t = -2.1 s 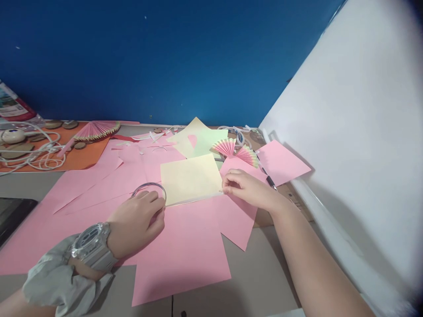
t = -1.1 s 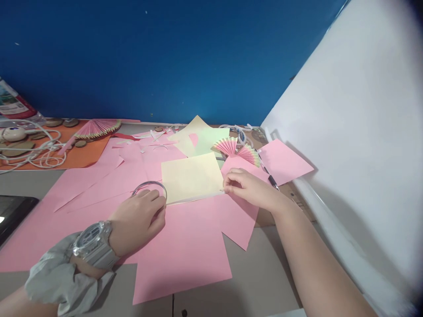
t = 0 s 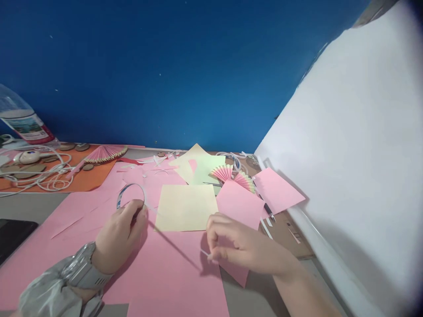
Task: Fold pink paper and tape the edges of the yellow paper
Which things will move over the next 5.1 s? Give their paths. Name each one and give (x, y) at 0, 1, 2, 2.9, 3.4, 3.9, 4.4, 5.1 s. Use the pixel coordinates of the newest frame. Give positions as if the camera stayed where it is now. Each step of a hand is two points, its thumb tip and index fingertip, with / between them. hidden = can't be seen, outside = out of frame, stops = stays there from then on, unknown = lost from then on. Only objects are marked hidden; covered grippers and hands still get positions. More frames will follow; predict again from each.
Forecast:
thin roll of double-sided tape: (131, 195) (123, 196) (129, 195) (129, 196) (129, 196) (129, 194) (134, 196) (150, 202)
white tape strip: (176, 230) (150, 264) (155, 274) (157, 266) (157, 264) (154, 260) (155, 275) (158, 280)
black-handled scissors: hidden hidden (224, 191) (229, 176) (217, 174) (236, 181) (221, 195) (197, 217)
pink and yellow pleated paper fan: (233, 177) (233, 177) (228, 175) (223, 166) (193, 179) stops
left hand: (143, 210)/(144, 216) (126, 217)/(131, 216) (132, 216)/(137, 221) (134, 215)/(137, 221) (134, 215)/(138, 220) (134, 214)/(138, 218) (137, 222)/(141, 224) (148, 230)/(154, 230)
right hand: (208, 253)/(216, 255) (253, 195)/(250, 190) (238, 190)/(233, 187) (238, 187)/(238, 194) (226, 184)/(227, 183) (234, 194)/(234, 194) (226, 205)/(223, 194) (213, 218)/(205, 207)

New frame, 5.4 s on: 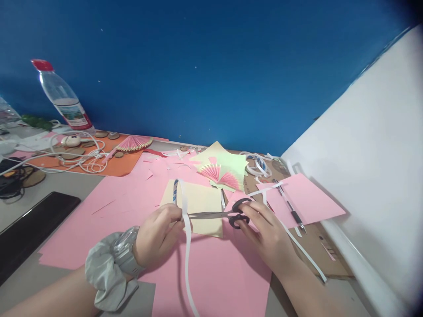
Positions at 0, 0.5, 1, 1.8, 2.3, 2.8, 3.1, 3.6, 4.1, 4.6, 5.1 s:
thin roll of double-sided tape: (179, 194) (180, 195) (181, 197) (182, 197) (182, 194) (183, 195) (182, 195) (165, 184) stops
white tape strip: (187, 269) (192, 271) (184, 272) (181, 271) (178, 256) (182, 252) (186, 237) (195, 226) (190, 229) (187, 238) (180, 234)
black-handled scissors: (225, 214) (224, 215) (224, 217) (223, 215) (222, 213) (221, 212) (226, 209) (234, 207) (230, 210) (232, 203) (278, 189)
left hand: (178, 220)/(184, 221) (183, 221)/(188, 224) (182, 223)/(189, 226) (182, 222)/(189, 225) (182, 218)/(185, 220) (183, 218)/(188, 220) (185, 217)/(187, 218) (170, 190)/(167, 200) (187, 212)/(196, 203) (196, 225)/(191, 228) (189, 213)/(188, 219)
right hand: (241, 218)/(236, 206) (240, 219)/(234, 207) (240, 219)/(235, 210) (238, 217)/(234, 211) (237, 217)/(232, 209) (235, 217)/(232, 208) (238, 216)/(235, 205) (246, 214)/(242, 205) (242, 217)/(239, 207) (244, 213)/(241, 202) (283, 199)/(287, 198)

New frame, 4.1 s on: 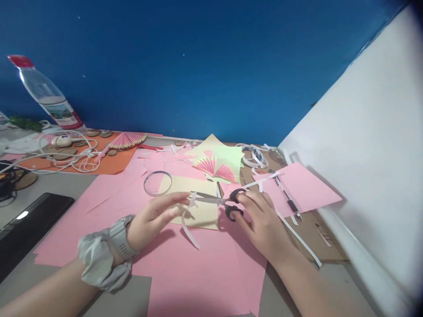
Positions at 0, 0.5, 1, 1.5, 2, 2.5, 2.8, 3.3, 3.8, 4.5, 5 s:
white tape strip: (184, 223) (181, 232) (173, 228) (171, 226) (169, 232) (167, 242) (153, 248) (251, 238) (273, 248) (269, 268) (280, 270)
black-handled scissors: (223, 202) (227, 195) (274, 179) (271, 187) (272, 189) (277, 191) stops
yellow rectangular paper: (189, 200) (189, 200) (189, 200) (189, 200) (189, 200) (189, 200) (189, 200) (189, 200) (190, 201) (191, 197) (209, 199)
left hand: (180, 206)/(189, 196) (189, 219)/(185, 222) (182, 207)/(182, 213) (183, 204)/(186, 215) (186, 217)/(175, 214) (184, 237)/(181, 224) (174, 241)/(184, 225) (160, 180)/(158, 193) (173, 212)/(160, 214) (155, 201)/(160, 185) (164, 177)/(174, 181)
right hand: (237, 208)/(233, 199) (238, 204)/(236, 194) (278, 189)/(283, 187) (273, 193)/(282, 177) (268, 196)/(260, 192) (196, 228)/(177, 219) (184, 233)/(180, 247) (263, 191)/(261, 202) (258, 202)/(256, 214) (238, 230)/(236, 247) (250, 226)/(248, 244)

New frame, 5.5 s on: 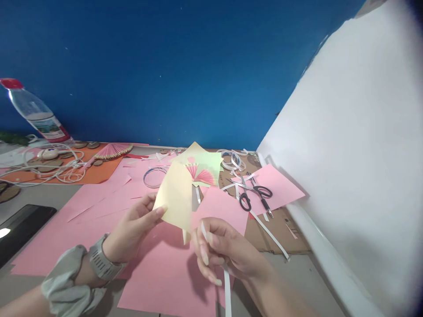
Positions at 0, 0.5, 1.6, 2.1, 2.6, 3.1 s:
white tape strip: (226, 275) (223, 280) (203, 237) (201, 234) stops
yellow rectangular paper: (175, 196) (208, 171) (214, 209) stops
left hand: (167, 204)/(169, 194) (176, 194)/(179, 182) (187, 211)/(188, 224) stops
right hand: (207, 235)/(211, 252) (201, 267)/(206, 270) (189, 229)/(189, 245) stops

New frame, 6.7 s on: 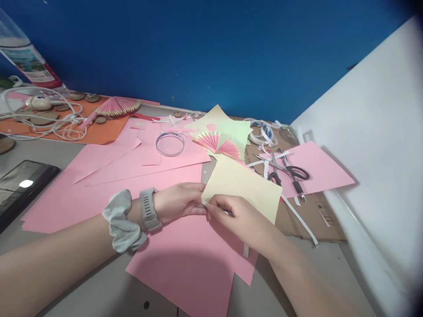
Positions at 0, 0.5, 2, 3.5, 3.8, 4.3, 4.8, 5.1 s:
white tape strip: (225, 214) (225, 212) (223, 215) (222, 211) (220, 205) (200, 221) stops
yellow rectangular paper: (242, 188) (242, 187) (241, 190) (240, 185) (225, 181) (203, 193) stops
left hand: (207, 200)/(217, 199) (211, 181)/(221, 194) (206, 198)/(199, 208) (211, 201)/(199, 208) (209, 200)/(190, 210) (175, 217)/(161, 230) (177, 207)/(190, 194) (179, 211)/(194, 193)
right hand: (212, 206)/(214, 221) (214, 203)/(214, 220) (214, 205)/(215, 223) (233, 206)/(242, 223) (243, 200)/(257, 218) (235, 213)/(245, 228) (233, 213)/(242, 227) (230, 214)/(241, 226)

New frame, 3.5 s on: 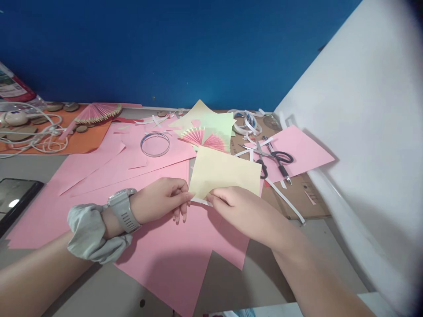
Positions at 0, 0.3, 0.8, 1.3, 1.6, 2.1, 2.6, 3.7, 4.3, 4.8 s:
white tape strip: (210, 203) (205, 198) (189, 216) (189, 215) (190, 217) (191, 217) (193, 216) (196, 216) (207, 214) (209, 212)
yellow rectangular paper: (225, 177) (209, 174) (191, 189) stops
left hand: (197, 196)/(186, 204) (191, 194)/(173, 207) (163, 216)/(151, 230) (165, 206)/(178, 191) (169, 210)/(182, 190) (170, 212)/(183, 193) (161, 210)/(190, 210) (157, 217)/(189, 217) (178, 261)/(194, 215) (178, 260)/(195, 214)
right hand: (219, 198)/(228, 213) (226, 191)/(241, 206) (221, 204)/(232, 217) (220, 205)/(230, 217) (218, 206)/(229, 216) (218, 206)/(231, 216) (220, 206)/(231, 217) (220, 206)/(232, 217) (235, 203)/(243, 214) (244, 187)/(251, 201)

